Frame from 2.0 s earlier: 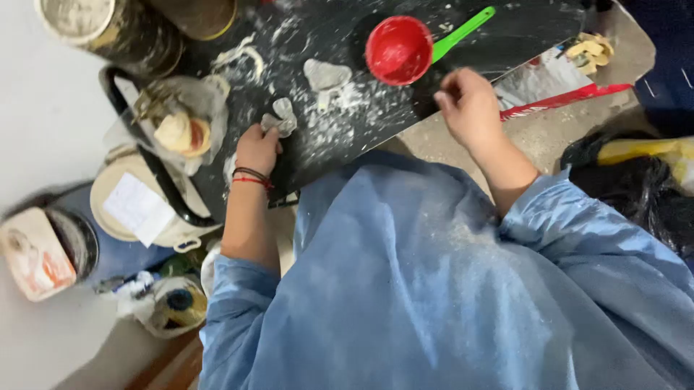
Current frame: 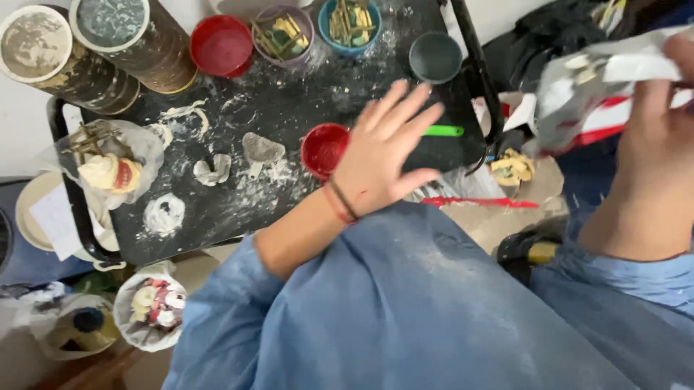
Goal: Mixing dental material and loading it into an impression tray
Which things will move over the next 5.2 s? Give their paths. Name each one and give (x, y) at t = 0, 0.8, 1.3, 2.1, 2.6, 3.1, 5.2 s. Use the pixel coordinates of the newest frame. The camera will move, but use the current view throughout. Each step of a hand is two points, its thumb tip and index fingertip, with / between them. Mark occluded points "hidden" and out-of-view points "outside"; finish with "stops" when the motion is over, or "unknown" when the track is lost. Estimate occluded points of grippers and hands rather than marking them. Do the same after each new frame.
white and red powder bag: (607, 92) (231, 263) (135, 286) (243, 225) (359, 248) (428, 267) (421, 158)
white bag clip: hidden (199, 269) (181, 128) (203, 140) stops
left hand: (438, 176)/(434, 106) (231, 255)/(217, 236) (101, 303)/(80, 283) (171, 227)/(157, 230) (291, 248)/(276, 254) (365, 261)/(385, 254) (335, 126)/(304, 121)
right hand: (640, 81)/(648, 64) (207, 293)/(200, 265) (193, 121)/(199, 123) (297, 169)/(296, 159) (427, 207)/(418, 218) (486, 230)/(480, 254) (455, 200)/(465, 179)

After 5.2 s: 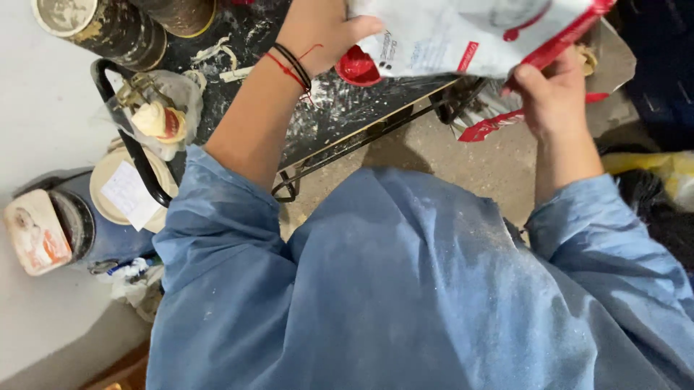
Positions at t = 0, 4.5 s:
white and red powder bag: (472, 30) (396, 2)
left hand: (369, 21)/(337, 20) (327, 21)/(321, 18)

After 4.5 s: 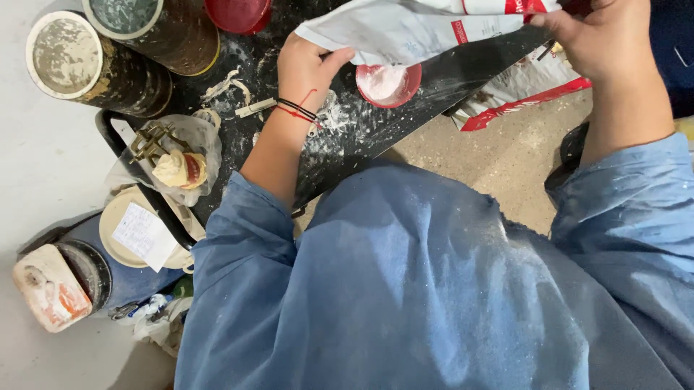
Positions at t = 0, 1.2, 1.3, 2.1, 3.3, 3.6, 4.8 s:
white and red powder bag: (423, 24) (426, 36) (425, 34) (413, 19) (406, 19) (408, 22) outside
left hand: (351, 50)/(343, 47) (353, 51)/(336, 57) (353, 52)/(332, 64) (353, 63)/(337, 76) (345, 68)/(320, 95) (347, 61)/(318, 89) outside

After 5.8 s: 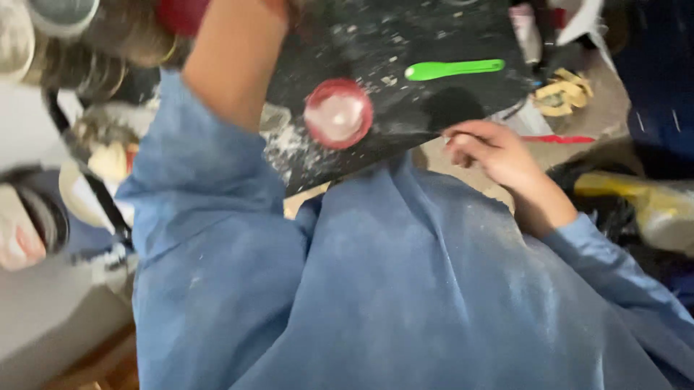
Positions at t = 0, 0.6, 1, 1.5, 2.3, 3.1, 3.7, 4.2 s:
small red mixing bowl: (337, 113) (322, 144) (239, 187) (213, 194) (332, 144) (353, 148) (334, 153) (259, 191)
wide red water bowl: (182, 15) (182, 15) (182, 15) (190, 25) (371, 142) (396, 149) (363, 141) (215, 65)
left hand: (380, 27)/(353, 11) (276, 170)/(272, 143) (198, 211)/(211, 181) (173, 219)/(182, 189) (284, 164)/(302, 136) (306, 160)/(325, 137) (280, 172)/(306, 143) (207, 210)/(231, 173)
right hand: (460, 137)/(450, 127) (343, 146)/(339, 149) (243, 77)/(230, 32) (225, 53)/(225, 45) (405, 172)/(426, 163) (429, 179)/(455, 173) (408, 166)/(430, 157) (254, 84)/(263, 77)

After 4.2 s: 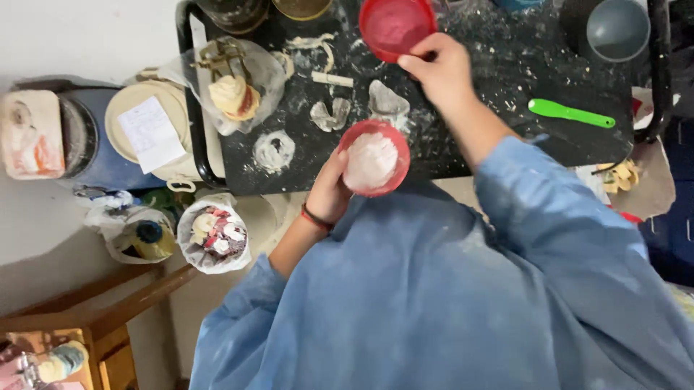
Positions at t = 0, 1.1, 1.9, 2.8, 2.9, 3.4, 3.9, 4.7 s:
small red mixing bowl: (373, 158) (458, 127) (503, 149) (496, 154) (493, 151) (496, 155) (477, 148) (465, 149)
green spatula: (571, 113) (590, 116) (517, 163) (529, 157) (507, 170) (518, 144) (489, 169) (467, 148)
wide red water bowl: (397, 26) (376, 15) (376, 15) (376, 15) hidden hidden hidden hidden
left hand: (346, 153)/(366, 130) (426, 117)/(456, 108) (481, 118)/(515, 125) (472, 121)/(504, 127) (473, 120)/(504, 125) (472, 120)/(510, 129) (456, 116)/(489, 125) (442, 114)/(478, 123)
right hand: (402, 59)/(414, 56) (582, 132)/(598, 125) (557, 168)/(558, 172) (549, 161)/(557, 163) (536, 171)/(544, 174) (540, 147)/(545, 151) (528, 166)/(526, 170) (505, 141)/(508, 149)

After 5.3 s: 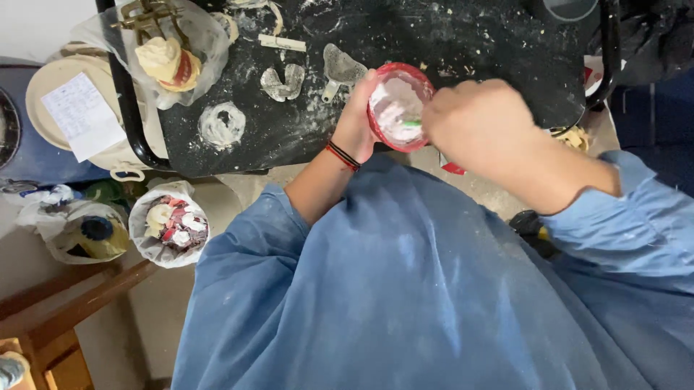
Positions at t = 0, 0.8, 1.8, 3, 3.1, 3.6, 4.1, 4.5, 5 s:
small red mixing bowl: (400, 106) (301, 93) (345, 92) (331, 107) (321, 111) (301, 112) (387, 98) (430, 104) (452, 108)
green spatula: (413, 124) (346, 84) (391, 102) (376, 116) (365, 118) (343, 114) (392, 110) (443, 124) (450, 126)
wide red water bowl: hidden outside (403, 29) outside outside outside stops
left hand: (375, 74)/(410, 84) (259, 87)/(288, 64) (305, 69)/(342, 55) (294, 88)/(325, 76) (284, 93)/(312, 82) (254, 100)/(290, 87) (356, 74)/(389, 69) (410, 76)/(437, 67) (435, 78)/(470, 68)
right hand: (459, 119)/(455, 126) (329, 1)/outside (428, 72)/(454, 63) (367, 21)/(377, 14) (348, 4)/outside (322, 5)/outside (420, 112)/(430, 112) (464, 126)/(487, 138) (484, 134)/(487, 136)

